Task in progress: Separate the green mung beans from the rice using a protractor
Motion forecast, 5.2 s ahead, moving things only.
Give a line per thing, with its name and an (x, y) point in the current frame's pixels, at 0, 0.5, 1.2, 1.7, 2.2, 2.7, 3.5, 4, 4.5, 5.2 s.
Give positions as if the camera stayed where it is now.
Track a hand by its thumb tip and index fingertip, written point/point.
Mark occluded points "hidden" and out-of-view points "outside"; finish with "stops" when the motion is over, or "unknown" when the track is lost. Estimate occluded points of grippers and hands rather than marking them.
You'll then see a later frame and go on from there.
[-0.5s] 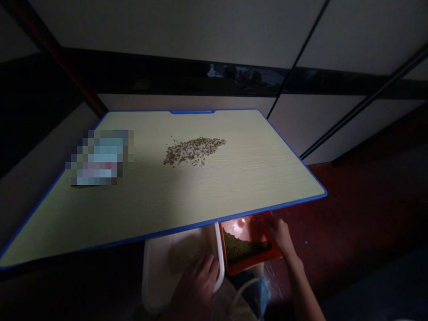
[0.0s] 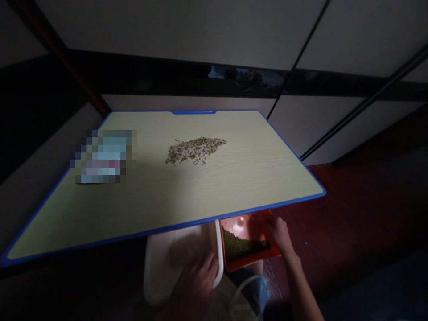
white plastic tray: (183, 261) (182, 261) (182, 259) (178, 259) (178, 259) (176, 260) (174, 266) (173, 264) (168, 267) (170, 268)
orange tray of mung beans: (249, 238) (248, 238) (248, 239) (242, 237) (242, 238) (240, 240) (233, 244) (232, 242) (229, 244) (228, 244)
left hand: (220, 284)/(220, 264) (214, 281)/(221, 262) (223, 284)/(221, 263) (222, 284)/(219, 264) (213, 278)/(222, 261) (206, 284)/(218, 264) (209, 289)/(213, 271) (210, 293)/(210, 274) (204, 296)/(211, 274) (208, 297)/(210, 276)
right hand: (263, 220)/(260, 219) (267, 220)/(262, 217) (268, 220)/(263, 217) (265, 219)/(263, 218) (264, 218)/(262, 217) (264, 223)/(261, 220) (256, 224)/(252, 220) (255, 224)/(250, 221) (256, 225)/(249, 221) (253, 222)/(247, 221)

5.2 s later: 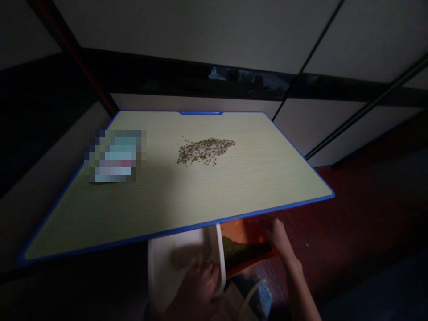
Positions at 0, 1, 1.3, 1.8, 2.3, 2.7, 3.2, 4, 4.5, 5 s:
clear pink plastic protractor: hidden hidden (276, 226) (278, 233) (292, 219) (234, 133) (239, 139) (216, 152) (196, 167) (245, 140)
left hand: (220, 297)/(219, 276) (216, 300)/(215, 280) (196, 275)/(196, 303) (175, 219)/(185, 224) (172, 161)/(171, 172) (168, 145)/(161, 154) (175, 144)/(169, 148) stops
right hand: (261, 222)/(255, 221) (262, 223)/(257, 224) (270, 223)/(265, 220) (279, 234)/(272, 231) (294, 214)/(291, 222) (238, 129)/(239, 134) (243, 135)/(242, 138) (220, 149)/(217, 152) (202, 164)/(197, 167) (250, 135)/(251, 137)

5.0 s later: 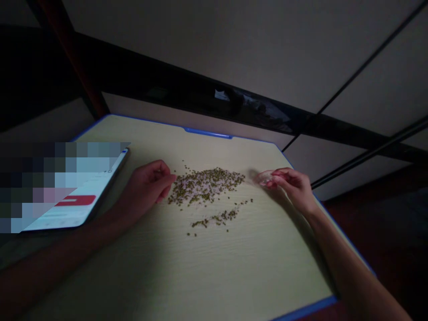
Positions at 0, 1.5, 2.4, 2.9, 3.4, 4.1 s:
clear pink plastic protractor: (265, 179) (257, 193) (258, 196) (257, 196) (257, 200) (252, 194)
right hand: (274, 176)/(273, 176) (264, 190)/(261, 188) (267, 193)/(263, 192) (265, 193)/(261, 192) (264, 197)/(260, 197) (259, 191)/(256, 192)

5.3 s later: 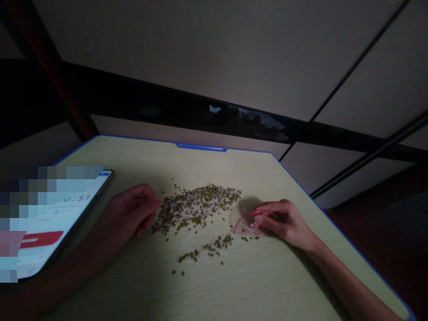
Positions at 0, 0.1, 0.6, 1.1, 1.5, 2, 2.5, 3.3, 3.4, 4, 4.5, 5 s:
clear pink plastic protractor: (247, 224) (246, 223) (247, 217) (246, 215) (245, 219) (247, 218) (243, 217) (243, 216) (242, 216) (247, 222) (248, 225) (246, 228)
right hand: (253, 219)/(251, 228) (253, 217)/(252, 225) (254, 213)/(252, 220) (253, 210)/(249, 213) (254, 213)/(251, 218) (255, 213)/(253, 219) (250, 212)/(245, 214) (252, 213)/(247, 212) (251, 214)/(245, 213) (258, 218)/(252, 219) (258, 221)/(251, 221) (255, 224)/(247, 223)

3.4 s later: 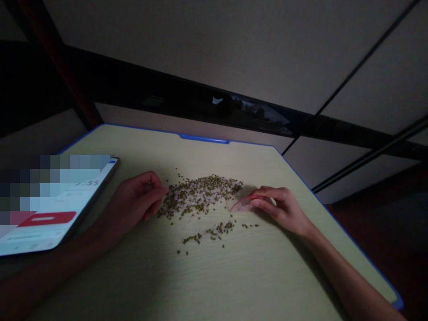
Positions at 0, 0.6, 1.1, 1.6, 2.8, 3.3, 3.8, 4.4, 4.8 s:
clear pink plastic protractor: (243, 205) (248, 210) (248, 213) (246, 216) (249, 218) (251, 223) (252, 227) (249, 230) (249, 221)
right hand: (252, 203)/(246, 202) (258, 207)/(252, 208) (258, 210)/(251, 210) (255, 212)/(248, 211) (257, 214)/(251, 214) (259, 219)/(255, 221) (259, 220)/(256, 225) (256, 225)/(253, 227) (257, 217)/(252, 217)

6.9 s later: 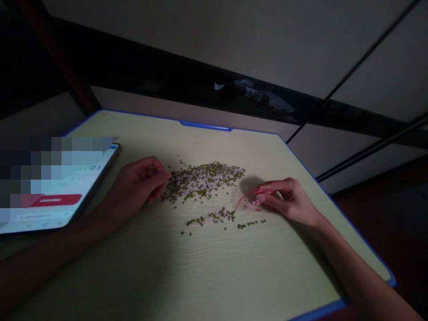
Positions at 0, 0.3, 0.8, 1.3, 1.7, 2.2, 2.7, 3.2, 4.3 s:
clear pink plastic protractor: (248, 202) (244, 202) (249, 207) (246, 206) (244, 203) (245, 205) (244, 200) (246, 207) (243, 214)
right hand: (256, 198)/(252, 200) (254, 199)/(249, 202) (257, 203)/(252, 205) (254, 203)/(250, 206) (253, 199)/(248, 202) (252, 202)/(249, 206) (254, 196)/(250, 201) (255, 204)/(250, 205) (252, 208)/(248, 210)

